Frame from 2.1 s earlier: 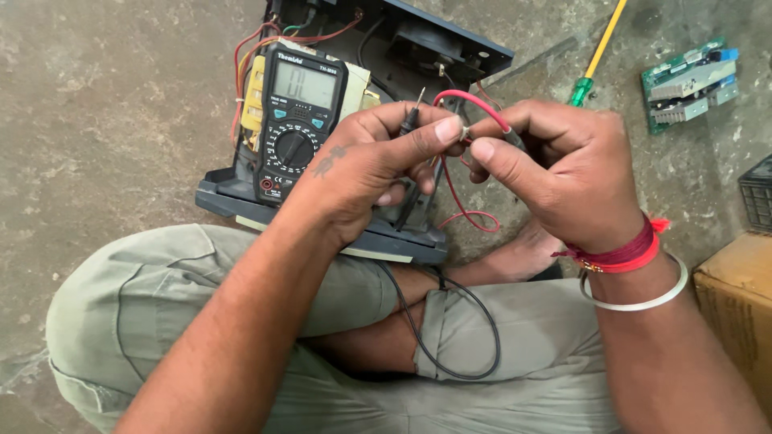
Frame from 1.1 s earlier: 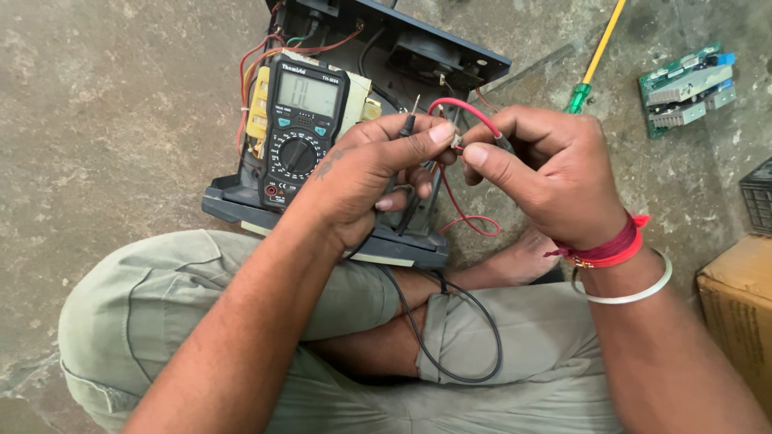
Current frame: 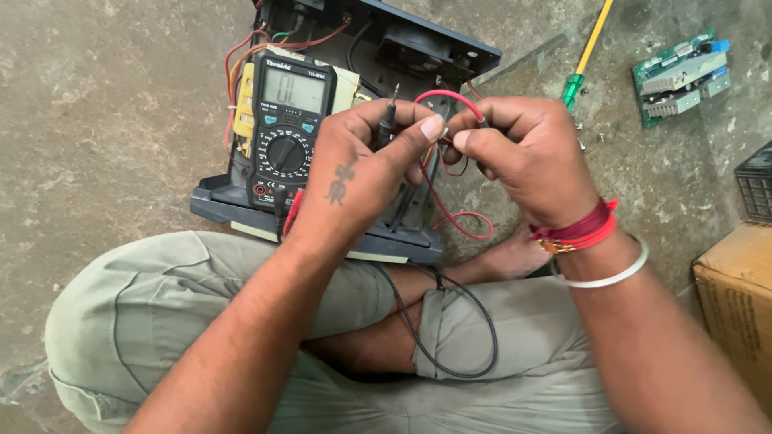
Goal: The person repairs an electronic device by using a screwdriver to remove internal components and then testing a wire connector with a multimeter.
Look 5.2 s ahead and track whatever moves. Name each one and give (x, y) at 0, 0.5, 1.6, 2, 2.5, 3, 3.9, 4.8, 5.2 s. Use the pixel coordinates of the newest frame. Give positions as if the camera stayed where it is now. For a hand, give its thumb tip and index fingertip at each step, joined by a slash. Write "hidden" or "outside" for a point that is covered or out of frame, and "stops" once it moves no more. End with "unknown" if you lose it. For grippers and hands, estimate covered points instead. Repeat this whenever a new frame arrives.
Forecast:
red multimeter probe: (486, 125) (479, 120) (474, 123) (471, 165) (477, 161) (526, 150) (501, 133) (485, 149) (491, 118)
black multimeter probe: (386, 124) (390, 124) (393, 157) (391, 189) (406, 198) (400, 176) (389, 137) (398, 157) (394, 146)
small white wire connector: (445, 134) (445, 134) (456, 145) (444, 179) (454, 189) (438, 170) (443, 136) (453, 157) (452, 139)
left hand: (439, 123)/(440, 128) (441, 129)/(440, 131) (455, 149)/(444, 139) (445, 194)/(439, 175) (454, 209)/(452, 189) (422, 163)/(426, 164) (429, 129)/(439, 136) (439, 149)/(449, 158) (436, 136)/(443, 148)
right hand: (465, 135)/(452, 137) (456, 131)/(449, 146) (455, 140)/(458, 132) (442, 178)/(459, 163) (450, 181)/(461, 165) (498, 153)/(499, 171) (453, 144)/(454, 137) (461, 155)/(468, 143) (482, 134)/(479, 145)

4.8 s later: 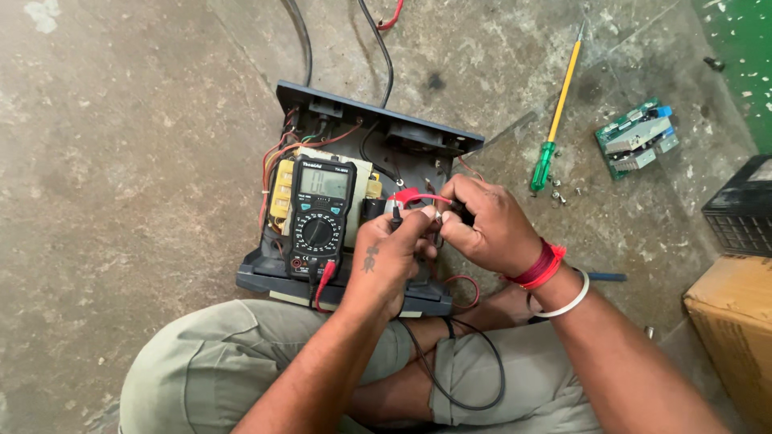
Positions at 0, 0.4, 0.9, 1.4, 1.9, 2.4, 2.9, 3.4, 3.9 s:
red multimeter probe: (461, 210) (464, 187) (476, 207) (470, 217) (473, 215) (467, 202) (477, 207) (534, 221) (523, 168)
left hand: (427, 212)/(435, 218) (423, 203)/(429, 211) (428, 206)/(435, 210) (433, 213)/(438, 217) (434, 225)/(442, 232) (424, 217)/(432, 224) (422, 214)/(431, 221) (419, 212)/(426, 221) (418, 210)/(427, 215)
right hand: (444, 215)/(448, 206) (458, 199)/(457, 207) (451, 214)/(450, 201) (451, 222)/(454, 212) (451, 235)/(463, 227) (454, 216)/(450, 223) (457, 210)/(449, 210) (511, 185)/(491, 157) (510, 187)/(500, 174)

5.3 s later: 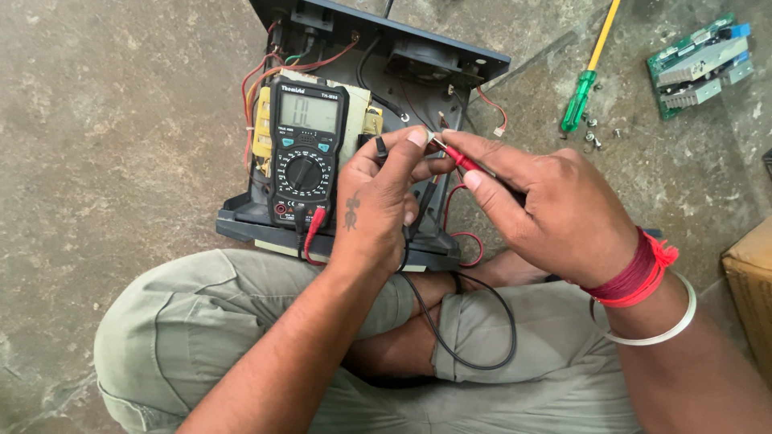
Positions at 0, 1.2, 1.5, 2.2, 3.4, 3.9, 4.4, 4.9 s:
red multimeter probe: (473, 170) (436, 158) (445, 153) (447, 161) (413, 154) (422, 150) (431, 148) (448, 141)
black multimeter probe: (381, 148) (367, 159) (364, 153) (366, 148) (353, 152) (357, 144) (367, 147) (368, 146)
small white wire connector: (431, 136) (417, 123) (414, 119) (410, 122) (388, 122) (396, 121) (401, 128) (404, 127)
left hand: (414, 135)/(422, 133) (406, 130)/(410, 115) (399, 127)/(413, 110) (394, 126)/(411, 115) (379, 126)/(394, 114) (382, 124)/(400, 114) (387, 125)/(413, 120) (386, 127)/(414, 123)
right hand: (469, 177)/(450, 131) (435, 172)/(433, 115) (444, 171)/(439, 114) (445, 175)/(441, 111) (418, 168)/(415, 111) (429, 162)/(422, 110) (447, 157)/(432, 108) (457, 153)/(437, 109)

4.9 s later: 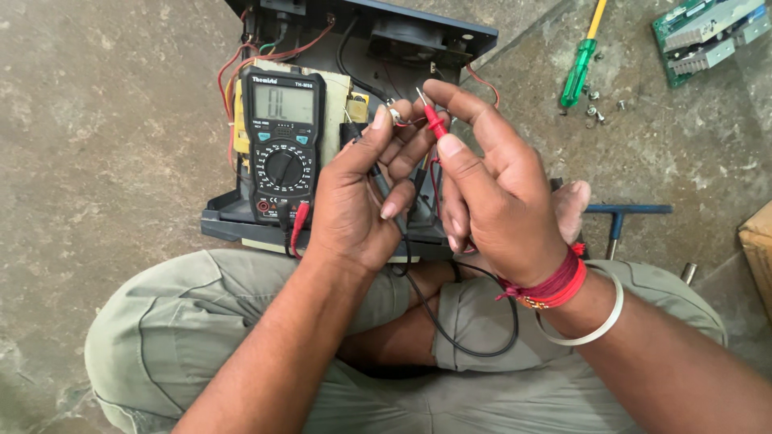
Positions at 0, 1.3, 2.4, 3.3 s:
red multimeter probe: (439, 128) (445, 149) (442, 164) (455, 147)
small white wire connector: (394, 115) (399, 111) (414, 125) (442, 121)
left hand: (374, 115)/(406, 109) (379, 113)/(406, 110) (397, 122)/(410, 125) (429, 125)/(442, 140)
right hand: (447, 141)/(426, 93) (443, 164)/(427, 116) (437, 173)/(417, 123) (458, 155)/(445, 117)

